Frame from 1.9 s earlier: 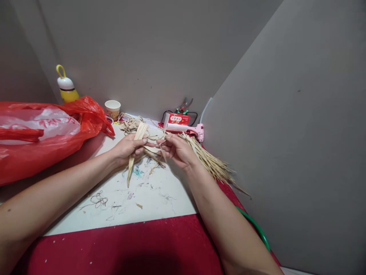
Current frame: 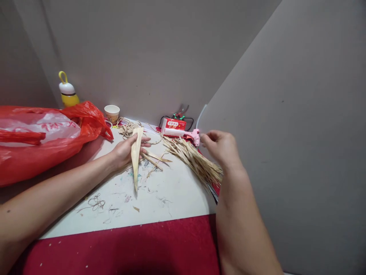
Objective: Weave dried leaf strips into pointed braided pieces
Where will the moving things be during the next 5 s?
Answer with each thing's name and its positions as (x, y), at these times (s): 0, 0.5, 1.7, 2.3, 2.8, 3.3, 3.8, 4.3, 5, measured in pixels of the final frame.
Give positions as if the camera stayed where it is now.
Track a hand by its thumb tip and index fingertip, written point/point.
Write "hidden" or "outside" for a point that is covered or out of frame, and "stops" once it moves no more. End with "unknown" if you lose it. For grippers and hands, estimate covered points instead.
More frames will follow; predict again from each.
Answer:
wide dried corn husk: (136, 155) (143, 158) (140, 169) (135, 172) (139, 170) (138, 164) (140, 165) stops
left hand: (138, 135)/(150, 140) (147, 140)/(155, 146) (146, 147)/(141, 148) (149, 149)/(144, 151) (151, 150)/(146, 153) (149, 150)/(148, 150) (150, 153)/(149, 153) (148, 156)/(147, 156) (149, 153)/(148, 152)
right hand: (195, 136)/(198, 145) (146, 149)/(149, 152) (146, 150)/(148, 152) (147, 148)/(149, 152) (150, 146)/(152, 148) (146, 150)/(148, 151) stops

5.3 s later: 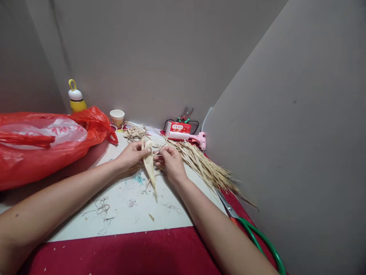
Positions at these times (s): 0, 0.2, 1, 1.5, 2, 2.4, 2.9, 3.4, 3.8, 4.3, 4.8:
wide dried corn husk: (149, 165) (151, 163) (145, 160) (147, 166) (151, 167) (151, 168) (155, 167) (155, 161) (146, 156) (148, 160) (151, 165)
thin corn husk strip: (158, 151) (163, 147) (212, 136) hidden hidden hidden hidden hidden hidden hidden hidden
thin corn husk strip: hidden hidden hidden hidden hidden hidden hidden (169, 152) (269, 156) hidden hidden
left hand: (154, 152)/(150, 153) (155, 149)/(151, 149) (152, 149)/(150, 148) (154, 154)/(153, 152) (155, 158)/(155, 157) (155, 160)/(155, 158) (154, 158)/(153, 157) (153, 151)/(149, 150) (148, 146)/(145, 144) (153, 150)/(151, 149) (156, 157)/(155, 153)
right hand: (158, 150)/(161, 152) (163, 148)/(165, 150) (214, 142)/(212, 143) (161, 151)/(162, 154) (152, 157)/(156, 159) (154, 159)/(156, 162) (158, 157)/(160, 159) (167, 146)/(170, 147) (240, 125)/(243, 129) (205, 154)/(202, 154) (164, 151)/(165, 154)

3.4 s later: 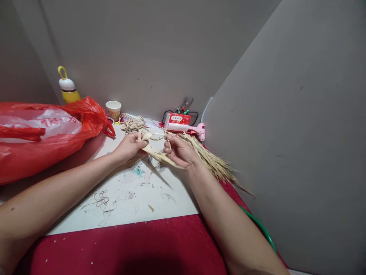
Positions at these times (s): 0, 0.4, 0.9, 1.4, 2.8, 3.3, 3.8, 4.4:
wide dried corn husk: (153, 153) (144, 148) (147, 152) (149, 158) (157, 157) (151, 149) (143, 144) (147, 152)
thin corn husk strip: (168, 144) (273, 144) hidden hidden hidden hidden hidden hidden
thin corn husk strip: hidden hidden hidden hidden (159, 145) (169, 137) (242, 123) (227, 122)
left hand: (151, 143)/(147, 142) (146, 138)/(143, 136) (151, 142)/(149, 141) (154, 149)/(153, 145) (156, 146)/(149, 144) (154, 140)/(147, 141) (145, 134)/(140, 132) (151, 143)/(149, 140)
right hand: (166, 138)/(169, 139) (243, 113)/(247, 116) (204, 145)/(200, 145) (162, 142)/(163, 146) (158, 145)/(162, 146) (168, 137)/(170, 137) (233, 112)/(238, 119) (225, 135)/(223, 134)

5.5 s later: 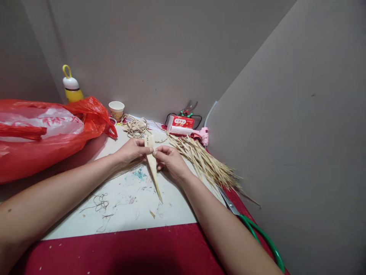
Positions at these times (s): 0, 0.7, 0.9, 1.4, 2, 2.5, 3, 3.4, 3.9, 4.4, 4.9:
wide dried corn husk: (152, 162) (151, 163) (151, 164) (152, 163) (155, 156) (145, 150) (148, 151) (151, 156) (156, 156) (150, 147) (153, 158)
thin corn husk strip: hidden hidden hidden hidden (166, 144) (318, 112) (206, 149) hidden hidden hidden hidden
left hand: (155, 152)/(154, 152) (156, 155)/(153, 155) (156, 156)/(154, 155) (158, 156)/(155, 155) (155, 148)/(148, 147) (148, 140)/(144, 140) (152, 143)/(147, 141) (155, 148)/(151, 147) (158, 147)/(152, 147) (156, 143)/(151, 148) (157, 149)/(155, 150)
right hand: (152, 152)/(154, 154) (154, 156)/(155, 158) (155, 156)/(155, 159) (155, 154)/(156, 158) (165, 142)/(166, 145) (290, 118)/(287, 120) (207, 151)/(207, 154) (184, 142)/(184, 145) (155, 149)/(158, 152) (152, 154)/(151, 152) (155, 149)/(156, 153)

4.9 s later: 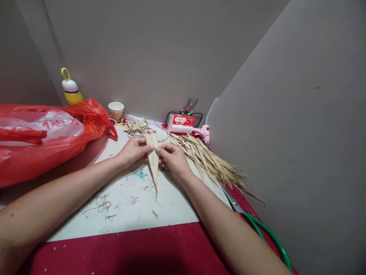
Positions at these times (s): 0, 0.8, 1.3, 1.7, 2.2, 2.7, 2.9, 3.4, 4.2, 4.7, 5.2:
wide dried corn husk: (153, 157) (151, 162) (151, 162) (156, 158) (152, 147) (149, 151) (150, 152) (157, 161) (156, 166) (158, 153) (148, 145)
thin corn husk strip: hidden hidden hidden hidden hidden hidden hidden hidden hidden (166, 142) (276, 128)
left hand: (157, 149)/(156, 149) (157, 153)/(157, 152) (157, 153)/(158, 153) (161, 150)/(157, 151) (153, 138)/(148, 140) (153, 140)/(150, 141) (154, 142)/(152, 141) (157, 151)/(154, 152) (157, 155)/(154, 157) (156, 145)/(151, 144) (148, 139)/(143, 140)
right hand: (156, 148)/(157, 153) (154, 152)/(157, 156) (155, 154)/(157, 158) (160, 149)/(162, 151) (186, 132)/(190, 133) (220, 138)/(217, 140) (208, 142)/(206, 145) (155, 151)/(157, 154) (158, 155)/(159, 159) (169, 140)/(171, 142) (263, 113)/(260, 118)

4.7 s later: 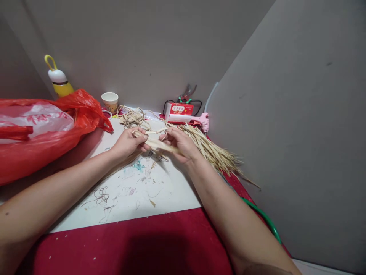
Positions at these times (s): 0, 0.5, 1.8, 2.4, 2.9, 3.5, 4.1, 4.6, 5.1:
wide dried corn husk: (153, 144) (143, 137) (152, 153) (152, 154) (153, 149) (152, 140) (149, 141) (153, 155) (153, 156)
thin corn husk strip: (162, 133) (276, 112) hidden hidden hidden hidden hidden hidden hidden
left hand: (151, 137)/(146, 136) (143, 131)/(138, 132) (154, 143)/(149, 143) (155, 145)/(148, 148) (153, 142)/(149, 143) (142, 133)/(140, 132) (146, 132)/(141, 132) (156, 145)/(149, 143) (154, 147)/(147, 149)
right hand: (165, 131)/(167, 133) (262, 96)/(259, 102) (151, 145)/(153, 147) (154, 146)/(154, 149) (156, 138)/(160, 140) (177, 125)/(180, 127) unknown

